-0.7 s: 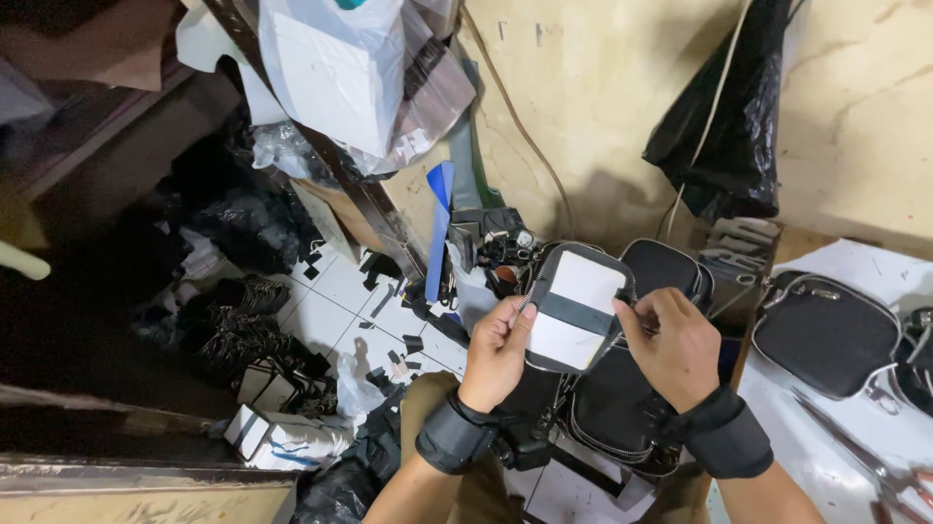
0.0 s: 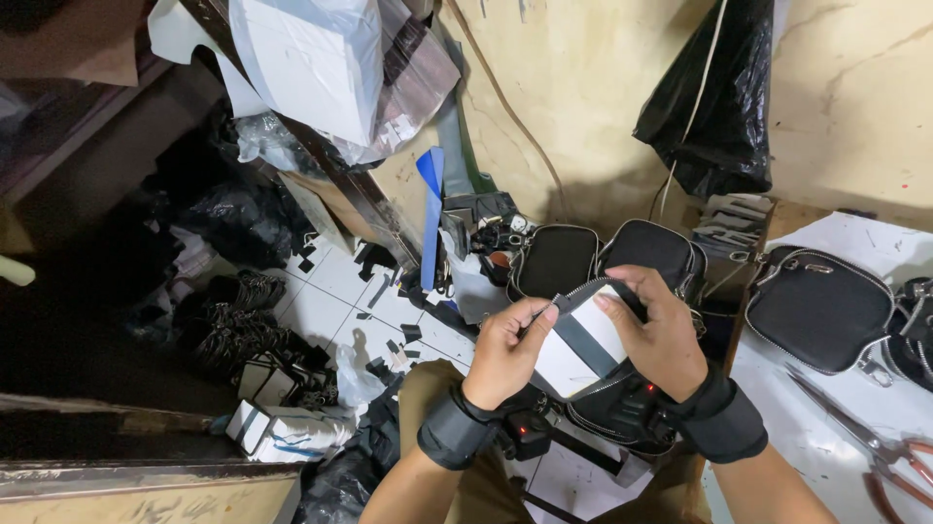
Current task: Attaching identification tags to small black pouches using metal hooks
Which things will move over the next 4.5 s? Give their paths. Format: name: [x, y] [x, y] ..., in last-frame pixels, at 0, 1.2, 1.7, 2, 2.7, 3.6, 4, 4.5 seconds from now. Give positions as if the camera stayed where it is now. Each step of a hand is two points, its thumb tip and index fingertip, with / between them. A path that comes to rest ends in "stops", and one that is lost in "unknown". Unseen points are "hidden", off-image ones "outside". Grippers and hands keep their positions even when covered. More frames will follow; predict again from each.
left hand: [558, 308]/[566, 309] [551, 306]/[558, 299] [553, 308]/[560, 301] [550, 306]/[557, 300] [549, 307]/[556, 302] [546, 306]/[551, 297] [534, 305]/[543, 301] [557, 312]/[568, 312]
right hand: [603, 296]/[612, 268] [571, 325]/[569, 305] [587, 308]/[585, 310] [572, 313]/[573, 304] [578, 318]/[576, 307] [597, 306]/[602, 278] [610, 293]/[623, 275] [576, 315]/[577, 306]

